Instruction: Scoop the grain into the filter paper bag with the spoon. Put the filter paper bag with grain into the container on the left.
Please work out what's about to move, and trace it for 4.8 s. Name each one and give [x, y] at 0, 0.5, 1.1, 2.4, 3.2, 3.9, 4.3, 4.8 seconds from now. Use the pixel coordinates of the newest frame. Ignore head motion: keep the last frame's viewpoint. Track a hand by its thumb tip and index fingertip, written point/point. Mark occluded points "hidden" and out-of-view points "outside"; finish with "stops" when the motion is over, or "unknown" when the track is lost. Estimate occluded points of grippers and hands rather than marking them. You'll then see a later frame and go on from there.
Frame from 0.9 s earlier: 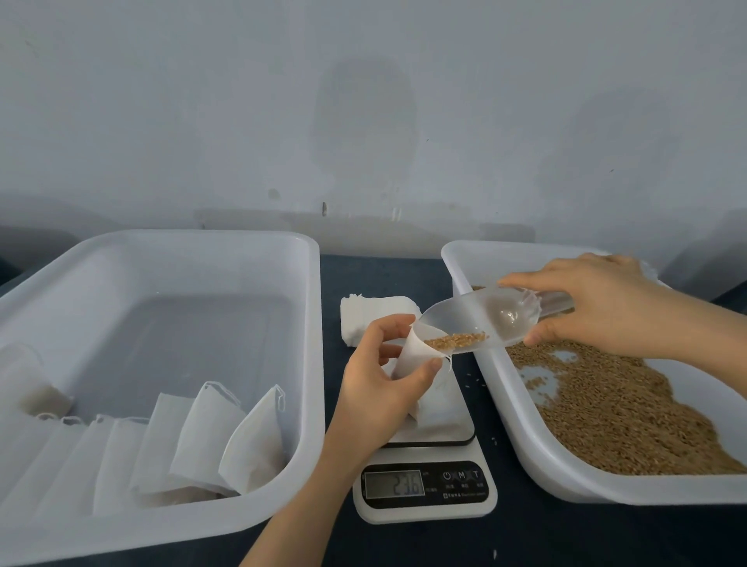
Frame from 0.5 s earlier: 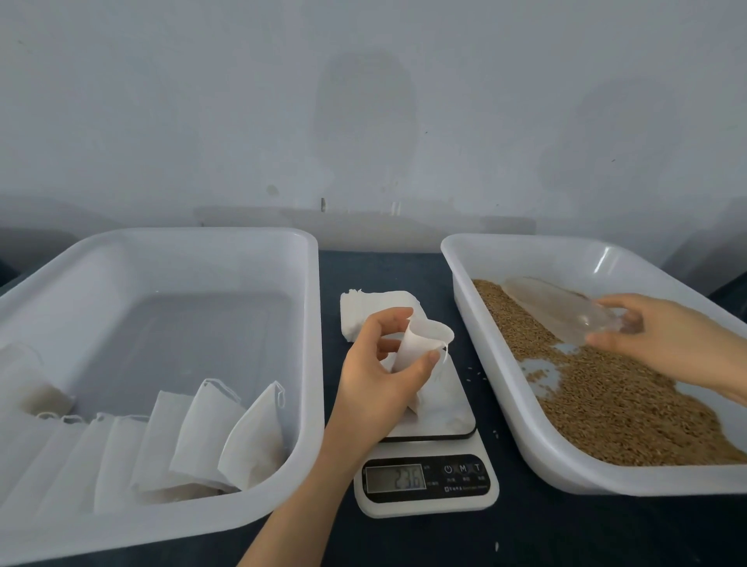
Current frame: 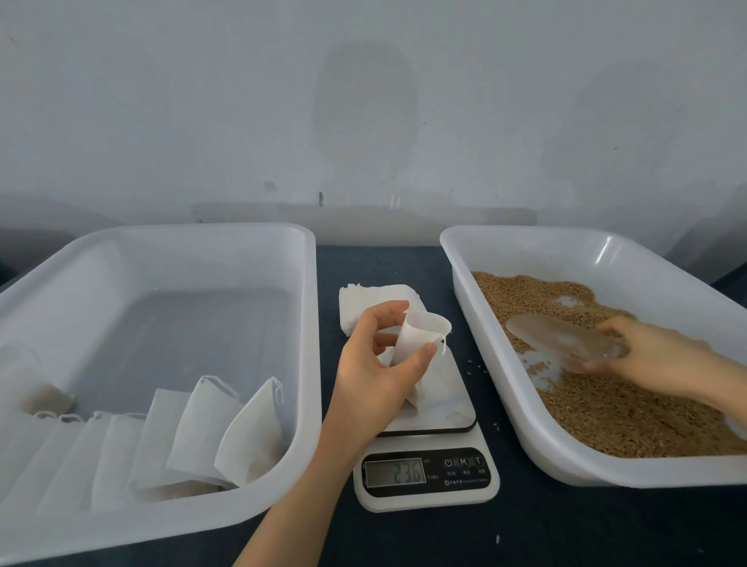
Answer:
clear plastic scoop: [567, 340] [588, 355] stops
left hand: [435, 343]/[411, 305] [437, 343]/[411, 306] [392, 332]/[394, 300] [399, 336]/[415, 330] [381, 318]/[379, 367] [379, 319]/[388, 354] stops
right hand: [572, 367]/[591, 327] [555, 329]/[557, 290] [421, 331]/[428, 338] [432, 336]/[433, 339] [442, 323]/[432, 319] stops

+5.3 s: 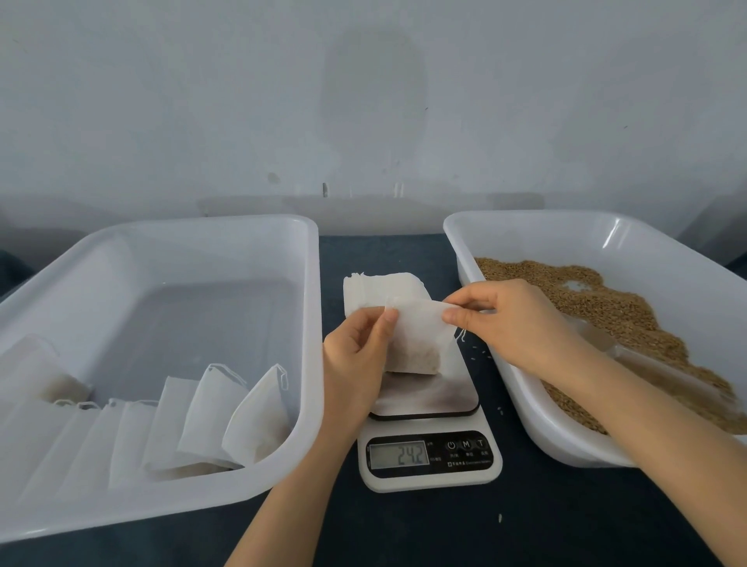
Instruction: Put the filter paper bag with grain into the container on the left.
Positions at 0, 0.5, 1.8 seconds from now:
white filter paper bag: [417, 338] [429, 336] [94, 364]
left hand: [393, 312]/[403, 320] [411, 319]/[410, 324] [55, 346]/[63, 367]
right hand: [441, 310]/[435, 308] [428, 321]/[429, 317] [378, 288]/[359, 275]

